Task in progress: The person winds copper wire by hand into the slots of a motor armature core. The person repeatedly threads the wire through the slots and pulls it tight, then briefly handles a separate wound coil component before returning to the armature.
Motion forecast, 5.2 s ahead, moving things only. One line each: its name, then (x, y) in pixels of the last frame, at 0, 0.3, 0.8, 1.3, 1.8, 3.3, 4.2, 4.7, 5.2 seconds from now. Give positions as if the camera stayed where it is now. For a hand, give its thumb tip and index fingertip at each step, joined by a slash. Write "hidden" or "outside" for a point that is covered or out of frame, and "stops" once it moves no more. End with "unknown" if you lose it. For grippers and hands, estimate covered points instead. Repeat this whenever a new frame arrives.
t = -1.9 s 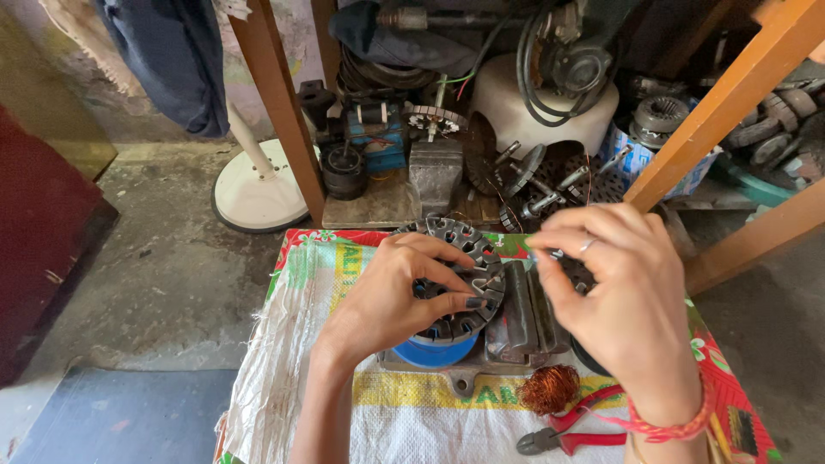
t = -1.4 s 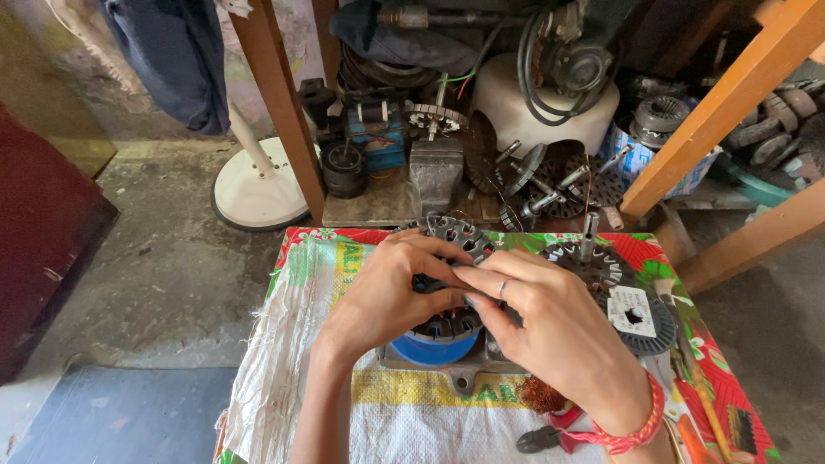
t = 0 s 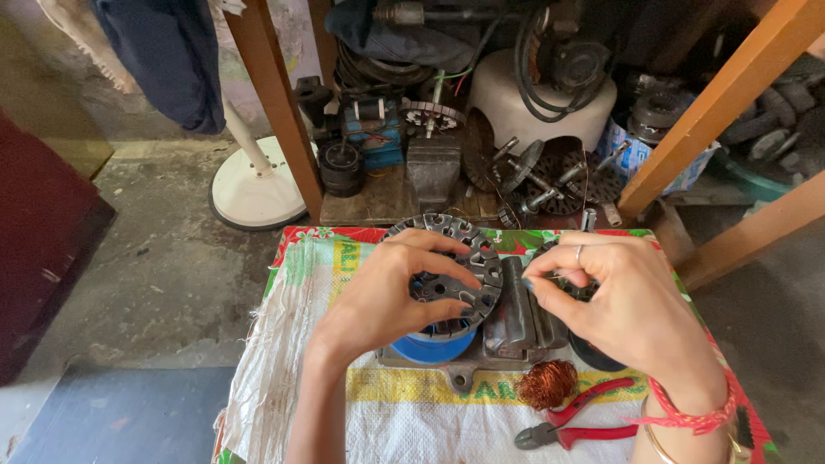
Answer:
thin copper wire strand: (505, 289) (502, 307) (496, 325) (493, 318) (493, 318) hidden (450, 333) (478, 342) (500, 288)
left hand: (459, 314)/(474, 284) (469, 327)/(489, 295) (467, 326)/(486, 294) (468, 328)/(488, 293) (468, 328)/(488, 295) (465, 308)/(469, 287) (425, 317)/(474, 279) (433, 320)/(474, 278) (447, 327)/(477, 280)
right hand: (528, 285)/(532, 270) (526, 308)/(527, 289) (531, 327)/(525, 310) (522, 316)/(519, 306) (521, 317)/(521, 308) (485, 294)/(455, 250) (466, 351)/(456, 341) (510, 362)/(497, 348) (527, 284)/(524, 273)

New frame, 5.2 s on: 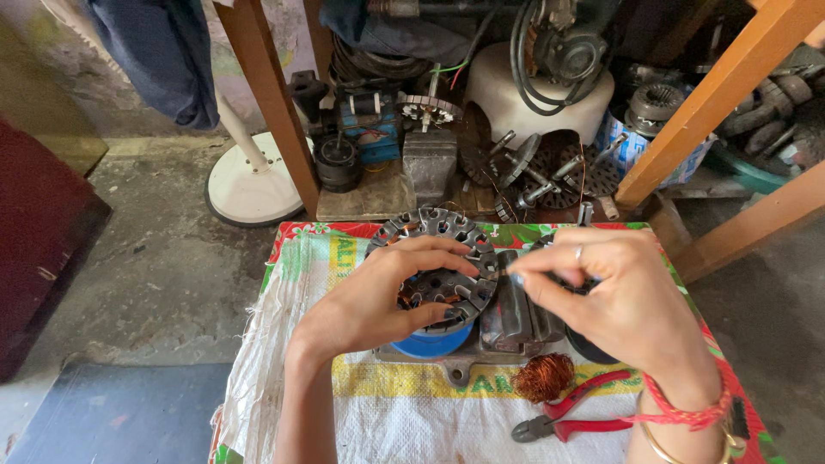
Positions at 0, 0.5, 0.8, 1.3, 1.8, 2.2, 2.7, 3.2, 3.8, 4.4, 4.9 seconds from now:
thin copper wire strand: (496, 282) (510, 253) (489, 283) (458, 324) (468, 343) (498, 331) (508, 266) (495, 265) (459, 295) (462, 343) (493, 315)
left hand: (445, 321)/(474, 275) (452, 298)/(461, 287) (453, 300)/(463, 276) (433, 322)/(471, 271) (429, 318)/(475, 263) (433, 320)/(477, 273) (447, 317)/(471, 283) (450, 299)/(459, 287) (439, 306)/(454, 277) (438, 313)/(462, 276) (445, 308)/(463, 272)
right hand: (524, 278)/(521, 267) (549, 236)/(542, 209) (471, 295)/(442, 258) (472, 344)/(469, 328) (500, 370)/(493, 357) (528, 333)/(528, 319) (549, 263)/(544, 254) (522, 263)/(492, 226) (472, 304)/(469, 292) (484, 363)/(469, 354) (521, 323)/(516, 306)

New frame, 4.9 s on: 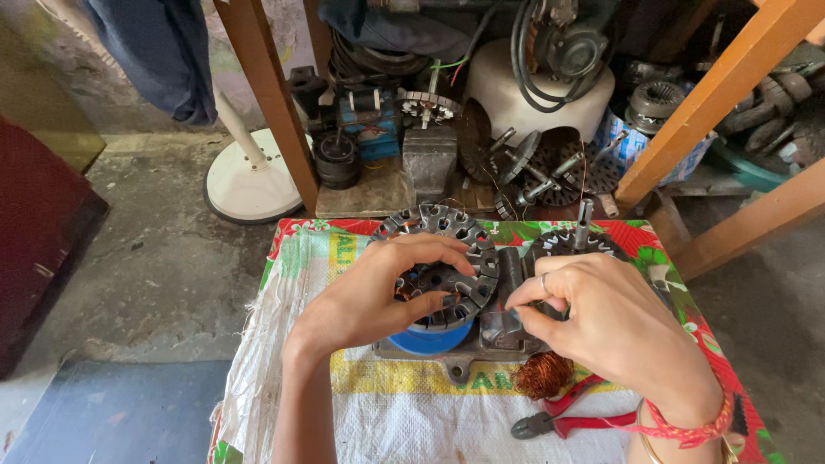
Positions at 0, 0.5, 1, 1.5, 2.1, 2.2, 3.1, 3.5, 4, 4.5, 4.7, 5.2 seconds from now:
thin copper wire strand: (492, 312) (499, 298) (493, 293) (506, 266) (460, 299) (461, 299) (477, 329) (501, 325) (507, 279) (466, 295) (463, 298) (458, 339)
left hand: (445, 305)/(463, 269) (443, 304)/(466, 269) (443, 303)/(466, 269) (448, 301)/(454, 289) (450, 305)/(454, 291) (451, 306)/(455, 292) (425, 308)/(463, 279) (430, 310)/(461, 279) (446, 305)/(456, 292) (450, 304)/(457, 285) (451, 306)/(456, 290) (437, 299)/(459, 275)
right hand: (521, 320)/(516, 303) (524, 301)/(514, 276) (522, 290)/(516, 278) (547, 240)/(542, 224) (470, 312)/(466, 295) (470, 318)/(472, 303) (519, 336)/(493, 330) (545, 326)/(529, 315) (558, 271)/(542, 256) (472, 313)/(454, 268) (473, 307)/(468, 288) (475, 366)/(471, 353)

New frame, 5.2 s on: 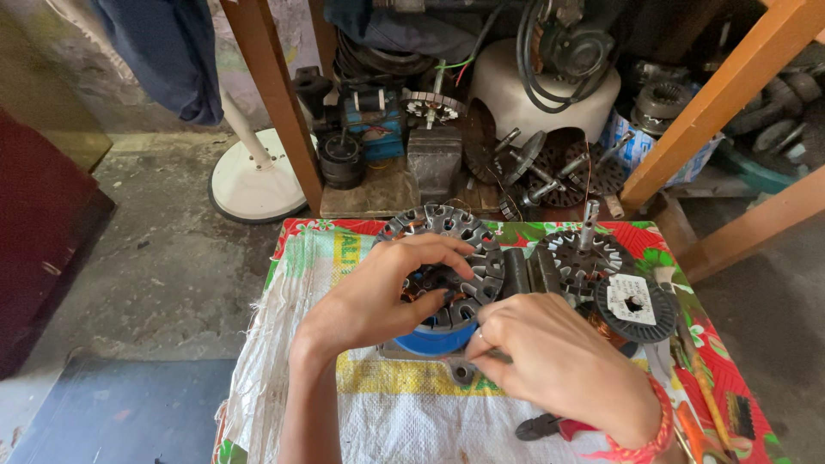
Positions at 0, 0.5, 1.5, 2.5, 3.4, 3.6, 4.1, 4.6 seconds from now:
thin copper wire strand: (462, 340) (501, 312) (509, 277) (459, 305) (512, 311) (523, 280) (506, 275) (464, 299)
left hand: (441, 299)/(463, 276) (448, 303)/(468, 276) (449, 303)/(454, 291) (433, 309)/(460, 281) (442, 317)/(469, 277) (451, 316)/(470, 284) (450, 301)/(459, 289) (452, 304)/(459, 291)
right hand: (478, 367)/(475, 354) (536, 318)/(537, 303) (561, 268)/(552, 253) (477, 324)/(475, 314) (556, 320)/(552, 310) (581, 277)/(568, 264) (537, 266)/(522, 227) (475, 307)/(474, 294)

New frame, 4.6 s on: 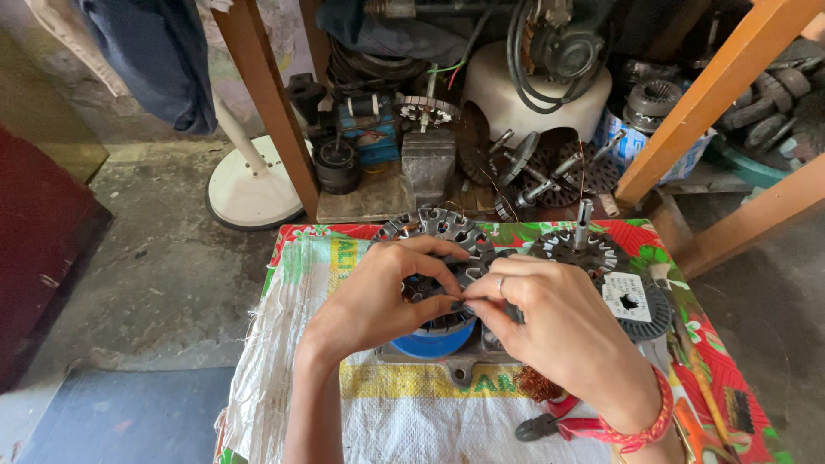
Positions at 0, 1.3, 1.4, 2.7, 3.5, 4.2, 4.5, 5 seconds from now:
thin copper wire strand: (462, 300) (507, 274) (511, 269) (464, 339) (497, 299) (490, 309) (489, 307) (502, 277)
left hand: (450, 306)/(457, 293) (444, 302)/(460, 271) stops
right hand: (473, 309)/(472, 295) (545, 273)/(543, 261) (553, 264)/(548, 253) (480, 363)/(478, 351) (517, 295)/(515, 277) (509, 310)/(503, 288) (509, 307)/(505, 289) (528, 270)/(527, 262)

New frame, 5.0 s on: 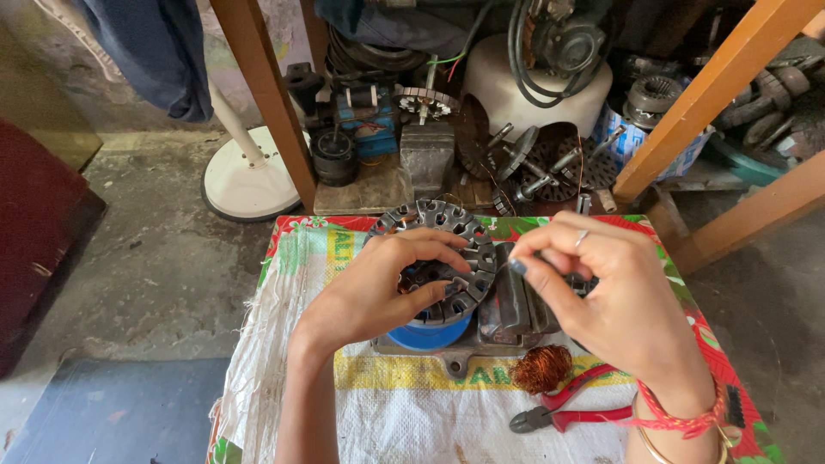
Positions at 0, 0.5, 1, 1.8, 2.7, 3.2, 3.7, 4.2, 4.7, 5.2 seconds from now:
thin copper wire strand: (499, 271) (503, 258) (461, 288) (455, 340) (498, 296) (513, 263) (509, 265) (459, 293) (452, 342) (494, 325)
left hand: (440, 295)/(461, 270) (446, 292)/(447, 283) (447, 296)/(453, 283) (421, 308)/(467, 270) (428, 312)/(466, 270) (445, 299)/(447, 289) (447, 305)/(452, 291) (449, 306)/(453, 291) (438, 300)/(461, 269) (444, 305)/(460, 269)
right hand: (525, 264)/(524, 257) (539, 235)/(543, 195) (467, 318)/(465, 274) (482, 364)/(471, 350) (532, 301)/(528, 283) (570, 235)/(569, 220) (559, 226)/(559, 182) (466, 304)/(461, 282) (474, 365)/(463, 353) (525, 333)/(524, 316)

